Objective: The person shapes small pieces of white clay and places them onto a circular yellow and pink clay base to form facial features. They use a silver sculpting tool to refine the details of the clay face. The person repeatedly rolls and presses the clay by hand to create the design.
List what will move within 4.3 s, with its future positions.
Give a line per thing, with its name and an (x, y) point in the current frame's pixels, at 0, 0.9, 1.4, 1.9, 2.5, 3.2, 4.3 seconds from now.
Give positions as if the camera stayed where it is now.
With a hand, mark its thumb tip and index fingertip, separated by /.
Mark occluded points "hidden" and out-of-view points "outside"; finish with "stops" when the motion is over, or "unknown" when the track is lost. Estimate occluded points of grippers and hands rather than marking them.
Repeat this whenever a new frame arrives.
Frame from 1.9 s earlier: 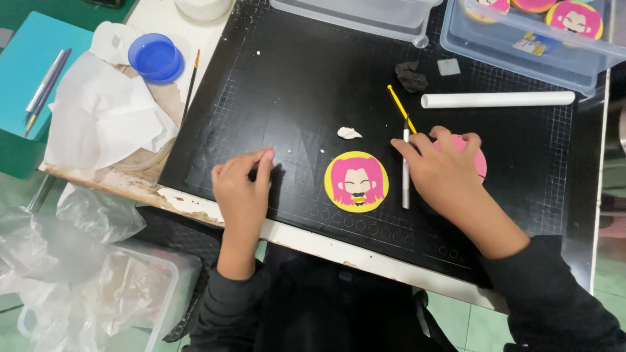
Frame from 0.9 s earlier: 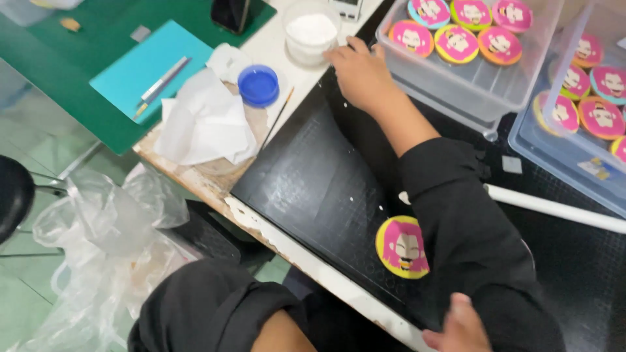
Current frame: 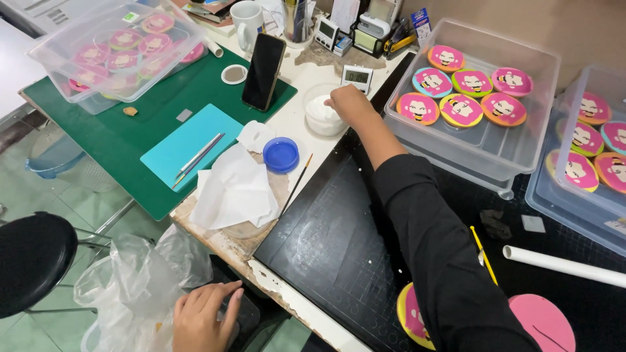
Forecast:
left hand: (239, 289)/(238, 286) (203, 241)/(214, 212) (246, 308)/(254, 266) outside/(198, 331) (243, 325)/(231, 278) (235, 298)/(265, 321) (326, 290)/(353, 281)
right hand: (327, 106)/(338, 108) (232, 306)/(233, 256) outside/(238, 329) outside/(260, 326) outside/(277, 335) (402, 266)/(395, 258) (405, 339)/(402, 334)

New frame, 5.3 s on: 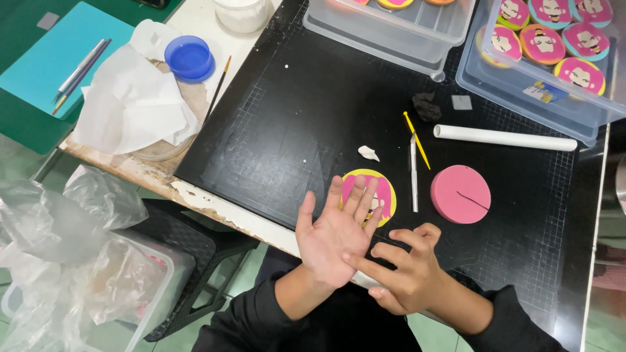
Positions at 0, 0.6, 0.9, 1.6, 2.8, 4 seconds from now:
tiny white clay ball: hidden (346, 242) (347, 244) hidden (349, 242) (375, 232)
left hand: (313, 193)/(340, 182) (317, 192)/(343, 177) (318, 191)/(346, 176) (322, 191)/(348, 178) (333, 192)/(356, 184) (368, 240)/(369, 237)
right hand: (377, 286)/(350, 257) (377, 280)/(347, 251) (375, 272)/(349, 242) (378, 268)/(352, 245) (353, 246)/(351, 242) (381, 227)/(381, 234)

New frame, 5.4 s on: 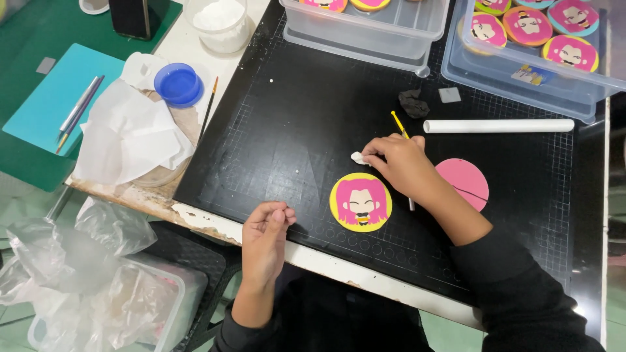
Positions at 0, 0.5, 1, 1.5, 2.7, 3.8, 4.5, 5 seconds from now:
left hand: (281, 210)/(285, 205) (326, 217)/(343, 205) (300, 199)/(326, 171) (309, 204)/(336, 177) (308, 206)/(334, 181) (310, 205)/(336, 183) (303, 205)/(327, 181) (306, 206)/(331, 183)
right hand: (367, 157)/(364, 155) (337, 221)/(330, 216) (348, 277)/(333, 253) (363, 306)/(337, 258) (364, 304)/(338, 258) (364, 306)/(336, 259) (366, 309)/(339, 259) (358, 296)/(340, 246)

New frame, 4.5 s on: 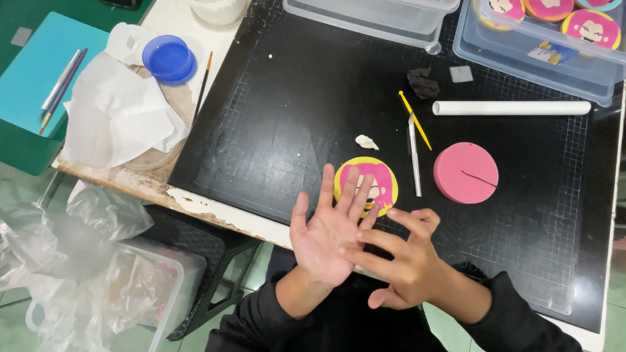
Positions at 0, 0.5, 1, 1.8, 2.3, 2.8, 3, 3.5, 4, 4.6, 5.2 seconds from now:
tiny white clay ball: (342, 250) (341, 242) (339, 242) (367, 202) hidden hidden hidden hidden hidden hidden hidden
left hand: (306, 194)/(331, 168) (310, 195)/(336, 170) (308, 197)/(332, 172) (256, 220)/(260, 189) (257, 227)/(262, 198) stops
right hand: (374, 304)/(345, 251) (366, 290)/(346, 237) (344, 242)/(344, 240) (375, 196)/(376, 193) (373, 196)/(367, 193) (385, 201)/(366, 194) (385, 203)/(365, 195) (386, 204)/(366, 196) stops

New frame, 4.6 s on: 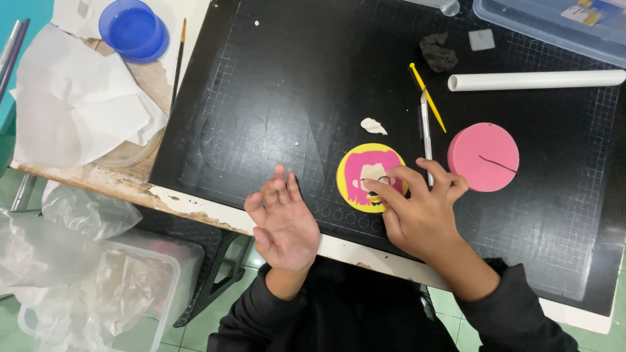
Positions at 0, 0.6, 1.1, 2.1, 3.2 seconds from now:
left hand: (253, 231)/(256, 199) (253, 231)/(256, 199) (253, 231)/(255, 199) (222, 152)/(164, 117) (364, 137)/(372, 117)
right hand: (395, 198)/(372, 186) (394, 201)/(373, 188) (396, 204)/(371, 186) (399, 200)/(377, 182) (357, 141)/(349, 129)

